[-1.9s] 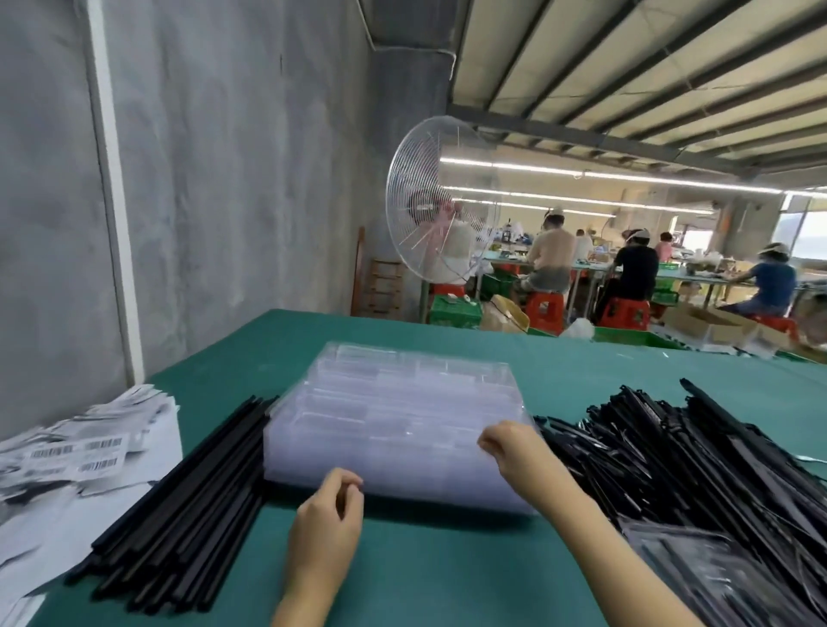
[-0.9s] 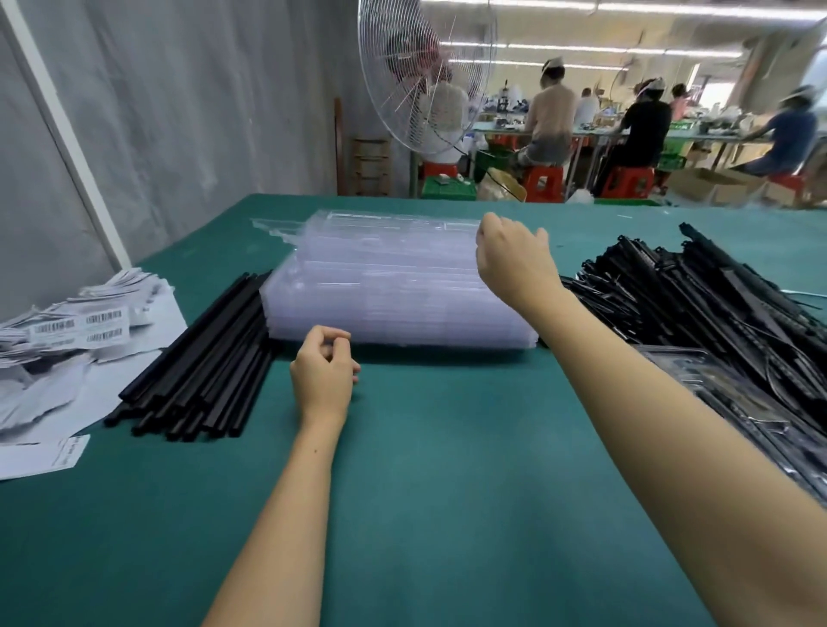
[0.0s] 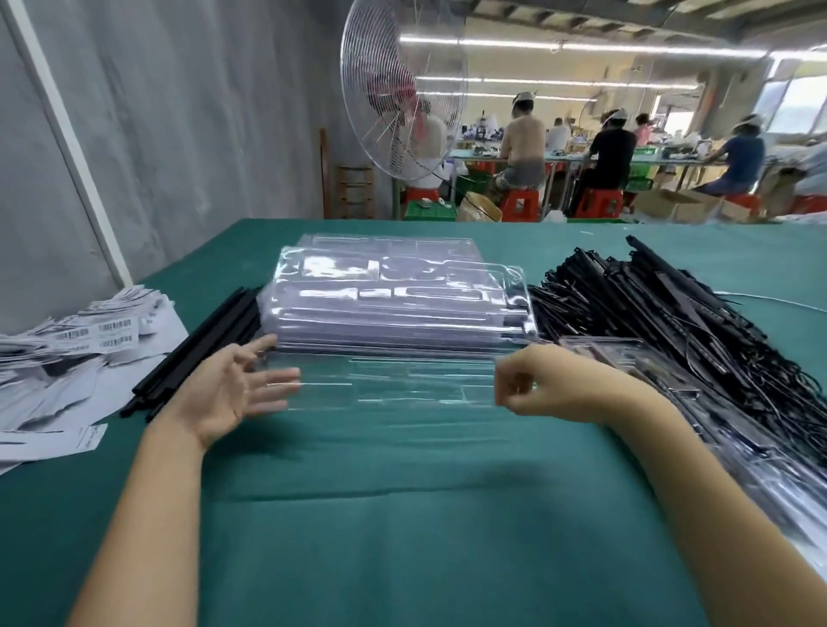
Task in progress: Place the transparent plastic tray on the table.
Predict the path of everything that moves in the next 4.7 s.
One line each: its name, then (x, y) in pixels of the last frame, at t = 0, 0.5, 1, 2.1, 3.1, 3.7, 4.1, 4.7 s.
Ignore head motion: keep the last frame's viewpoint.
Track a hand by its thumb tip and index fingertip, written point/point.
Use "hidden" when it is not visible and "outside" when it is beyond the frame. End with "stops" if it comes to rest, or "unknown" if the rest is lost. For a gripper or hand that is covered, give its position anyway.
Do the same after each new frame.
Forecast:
clear plastic clamshell tray: (394, 346) (392, 429) (399, 432) stops
long black rod: hidden hidden hidden (216, 323) (201, 288) (407, 340) (403, 354) (415, 382)
left hand: (259, 357)/(283, 339) (287, 374)/(284, 386) (288, 369)/(288, 378) (192, 365)/(182, 355) (142, 341)/(159, 364) (318, 349)/(323, 359) (320, 359)/(323, 355) (324, 371)/(323, 374)
right hand: (505, 400)/(498, 406) (487, 434)/(488, 437) (529, 338)/(527, 345) (522, 307)/(520, 306) (466, 366)/(463, 363) (529, 302)/(496, 307) (496, 347)/(489, 345) (520, 395)/(518, 389)

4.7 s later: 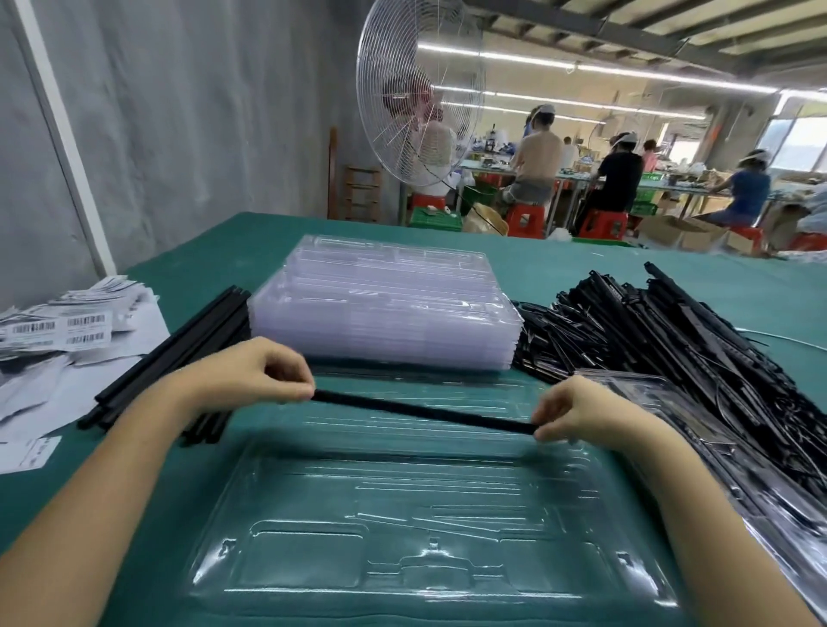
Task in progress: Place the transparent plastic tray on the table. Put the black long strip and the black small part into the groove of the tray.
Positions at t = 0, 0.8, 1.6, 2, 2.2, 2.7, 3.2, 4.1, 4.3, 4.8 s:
clear plastic clamshell tray: (416, 476) (416, 476) (420, 490) (406, 468) (408, 442) (398, 433) (404, 431) stops
long black rod: (416, 411) (409, 457) (412, 460) (404, 445) (414, 432) (410, 430) stops
small black pointed spike: hidden hidden hidden hidden hidden hidden hidden (616, 301) (547, 335) (464, 461)
left hand: (316, 395)/(315, 399) (313, 429)/(279, 407) (275, 463)/(264, 405) (251, 460)/(249, 387) (282, 431)/(263, 391) (301, 427)/(272, 377) (300, 389)/(278, 368) (281, 380)/(275, 373) stops
right hand: (533, 437)/(532, 431) (537, 462)/(549, 450) (540, 461)/(566, 436) (547, 446)/(569, 405) (537, 424)/(557, 386) (553, 391)/(546, 383) (593, 356)/(585, 349) (598, 310)/(628, 289) (545, 330)/(559, 293) (480, 462)/(451, 451)

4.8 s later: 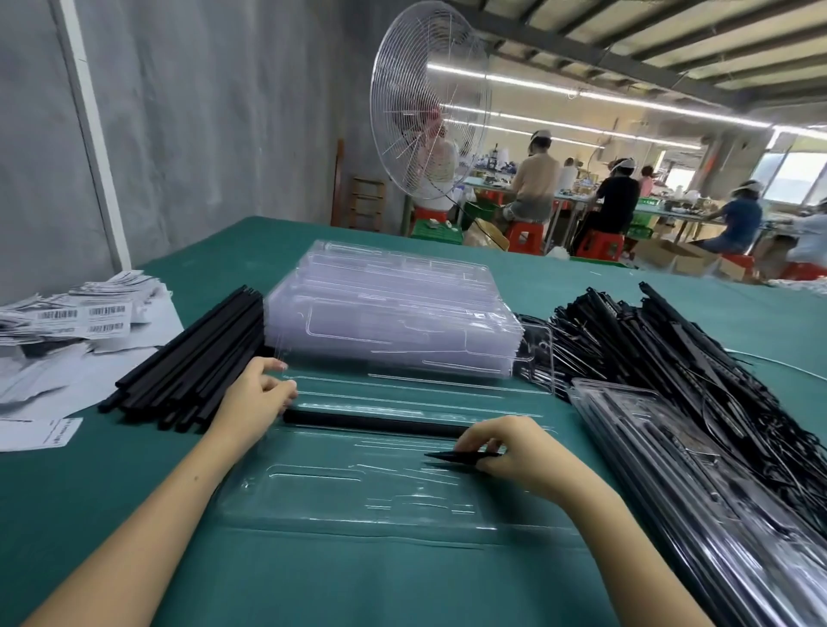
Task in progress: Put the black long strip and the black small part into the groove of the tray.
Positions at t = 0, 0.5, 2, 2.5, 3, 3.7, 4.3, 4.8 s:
black LED strip lamp with cable: hidden hidden (699, 339) (699, 339) (686, 336) (657, 301) (515, 305) (490, 322)
left hand: (290, 381)/(287, 371) (290, 382)/(287, 371) (294, 367)/(292, 350) (303, 370)/(302, 358) (293, 374)/(293, 359) (295, 378)/(294, 364) (426, 330)/(421, 266) (471, 338)/(444, 322)
right hand: (480, 459)/(453, 448) (494, 472)/(485, 463) (641, 339)/(648, 331) unknown

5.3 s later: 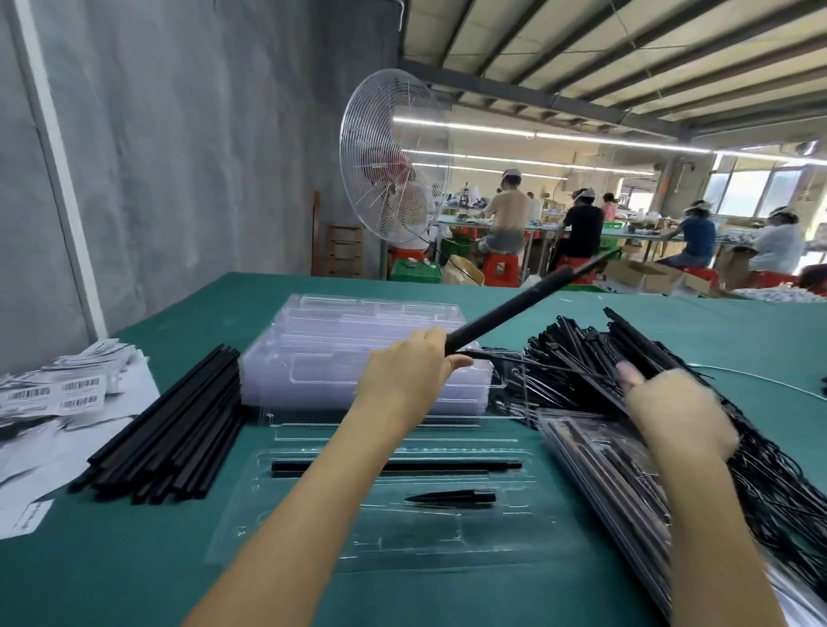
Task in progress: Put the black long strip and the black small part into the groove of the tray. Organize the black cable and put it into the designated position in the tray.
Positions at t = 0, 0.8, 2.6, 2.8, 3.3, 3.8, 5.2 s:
black LED strip lamp with cable: (491, 319) (421, 338) (368, 368) (368, 383) (385, 430) (390, 446) (388, 491)
left hand: (468, 354)/(439, 348) (398, 373)/(376, 378) (326, 417)/(317, 431) (326, 432)/(319, 434) (342, 442)/(330, 464) (332, 458)/(339, 449) (342, 474)/(336, 470)
right hand: (630, 358)/(653, 417) (566, 503)/(610, 530) (556, 181)/(561, 185) (573, 299)/(566, 295) (542, 381)/(534, 375) (448, 427)/(453, 403) (452, 511)/(468, 505)

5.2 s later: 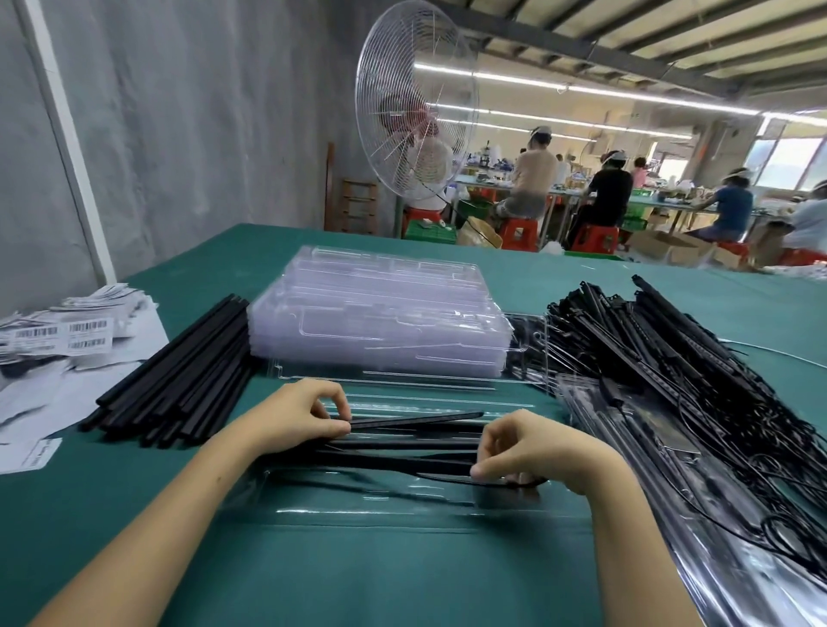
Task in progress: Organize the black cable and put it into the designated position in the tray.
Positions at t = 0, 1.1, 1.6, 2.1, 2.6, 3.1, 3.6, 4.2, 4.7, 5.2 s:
black LED strip lamp with cable: (401, 450) (391, 446) (398, 440) (404, 420) (405, 417) (423, 436) (408, 413) (406, 442) (402, 453) (399, 456)
left hand: (352, 430)/(347, 426) (306, 433)/(317, 429) (304, 437)/(319, 433) (302, 373)/(315, 387) (302, 365)/(314, 388) (302, 366)/(320, 383) (295, 377)/(310, 380) (304, 426)/(311, 424) (301, 451)/(314, 446) (304, 455)/(309, 453)
right hand: (466, 474)/(483, 469) (466, 486)/(481, 457) (473, 435)/(480, 442) (478, 379)/(481, 384) (494, 384)/(511, 412) (513, 405)/(520, 417) (523, 319)/(520, 334) (503, 373)/(504, 387) (483, 423)/(496, 436) (484, 476)/(494, 461)

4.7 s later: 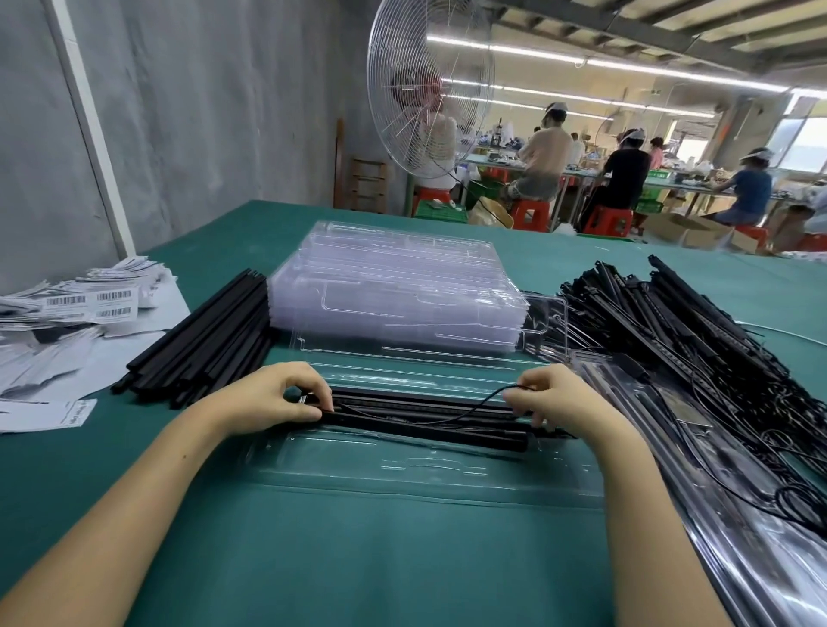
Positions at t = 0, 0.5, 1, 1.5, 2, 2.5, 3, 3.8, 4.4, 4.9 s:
black LED strip lamp with cable: (420, 420) (417, 424) (418, 421) (418, 421) (415, 416) (413, 418) (409, 422) (416, 424) (417, 424) (401, 421)
left hand: (322, 416)/(336, 411) (326, 420)/(331, 418) (326, 411)/(349, 393) (331, 411)/(348, 397) (326, 411)/(343, 398) (329, 404)/(344, 393) (333, 410)/(338, 400) (334, 406)/(343, 397) (321, 402)/(345, 394) (321, 405)/(354, 410)
right hand: (499, 394)/(512, 406) (499, 444)/(509, 430) (490, 444)/(505, 428) (508, 435)/(510, 431) (477, 425)/(481, 417) (474, 438)/(486, 435) (476, 448)/(485, 438) (484, 360)/(501, 379) (503, 372)/(507, 383) (413, 397)/(394, 398)

